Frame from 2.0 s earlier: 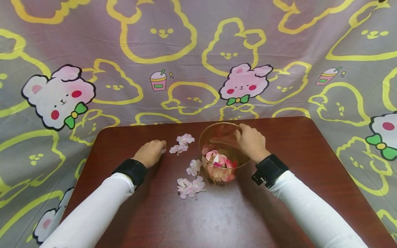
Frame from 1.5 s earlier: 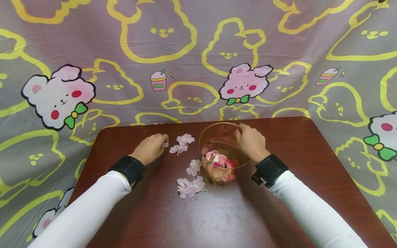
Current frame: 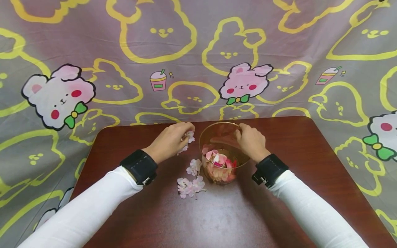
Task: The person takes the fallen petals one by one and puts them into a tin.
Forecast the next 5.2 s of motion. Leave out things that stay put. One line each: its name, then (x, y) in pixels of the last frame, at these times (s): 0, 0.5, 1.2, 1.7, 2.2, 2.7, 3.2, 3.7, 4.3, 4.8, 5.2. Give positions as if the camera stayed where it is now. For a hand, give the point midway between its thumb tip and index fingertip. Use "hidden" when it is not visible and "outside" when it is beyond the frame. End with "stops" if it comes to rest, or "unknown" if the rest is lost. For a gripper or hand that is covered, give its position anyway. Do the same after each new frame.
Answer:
pale pink blossom: (190, 136) (204, 137) (214, 158) hidden hidden hidden hidden hidden hidden hidden hidden
pale pink blossom: (183, 149) (183, 149) (183, 149) (183, 149) (183, 149) (182, 149) (182, 156) (183, 145) (191, 135) (207, 137) (216, 148)
left hand: (185, 134) (198, 136) (213, 144) (192, 130) (176, 142) (171, 154) (167, 155) (171, 148) (182, 135) (197, 137) (204, 146)

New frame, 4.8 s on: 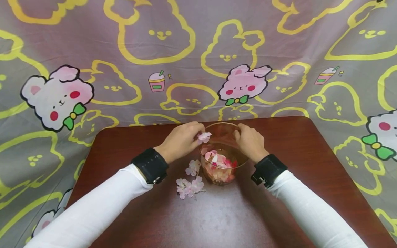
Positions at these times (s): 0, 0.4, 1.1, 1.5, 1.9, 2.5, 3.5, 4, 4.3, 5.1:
pale pink blossom: (205, 137) (214, 149) (217, 159) hidden hidden hidden hidden hidden hidden hidden
pale pink blossom: (185, 138) (185, 138) (185, 138) (185, 138) (185, 138) (185, 138) (184, 154) (187, 146) (189, 139) (191, 129)
left hand: (195, 137) (203, 147) (204, 143) (192, 130) (182, 136) (184, 149) (176, 153) (180, 145) (182, 139) (183, 130)

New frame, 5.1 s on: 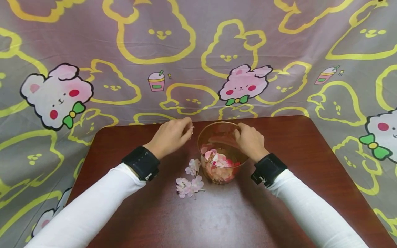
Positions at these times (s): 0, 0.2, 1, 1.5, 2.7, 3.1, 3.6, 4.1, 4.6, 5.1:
pale pink blossom: (192, 129) (197, 128) (222, 145) (221, 158) hidden hidden hidden hidden hidden hidden
pale pink blossom: (183, 187) (183, 187) (183, 187) (183, 187) (186, 190) (185, 188) (184, 181) (187, 169) (194, 157) (210, 144)
left hand: (184, 129) (188, 128) (210, 147) (206, 145) (184, 184) (181, 180) (180, 172) (181, 161) (188, 146) (202, 135)

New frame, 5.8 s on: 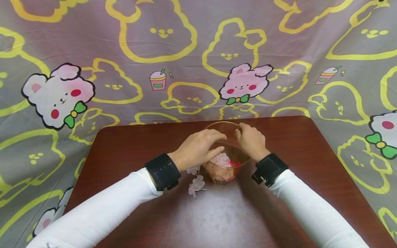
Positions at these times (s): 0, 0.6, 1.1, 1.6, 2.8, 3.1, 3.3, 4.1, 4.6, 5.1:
pale pink blossom: (194, 170) (194, 170) (194, 170) (195, 165) (193, 166) (192, 162) (190, 155) (190, 145) (195, 136) (208, 136)
left hand: (215, 143) (203, 132) (186, 138) (191, 161) (182, 164) (181, 160) (180, 156) (178, 147) (183, 138) (196, 138)

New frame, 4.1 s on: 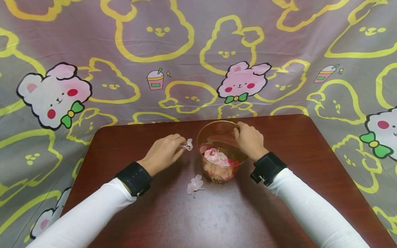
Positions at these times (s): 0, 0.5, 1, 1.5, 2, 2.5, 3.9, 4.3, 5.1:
pale pink blossom: (188, 145) (193, 135) (206, 136) (215, 147) (218, 157) hidden hidden hidden hidden
left hand: (177, 146) (181, 138) (194, 138) (203, 148) (205, 146) (192, 137) (192, 181) (190, 185) (188, 175)

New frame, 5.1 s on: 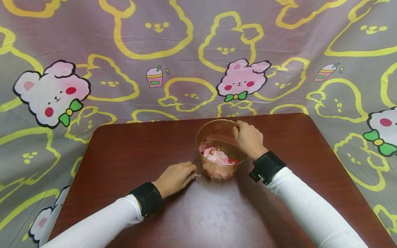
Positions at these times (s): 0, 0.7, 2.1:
pale pink blossom: (195, 176) (187, 145) (216, 156)
left hand: (187, 173) (181, 145) (206, 144)

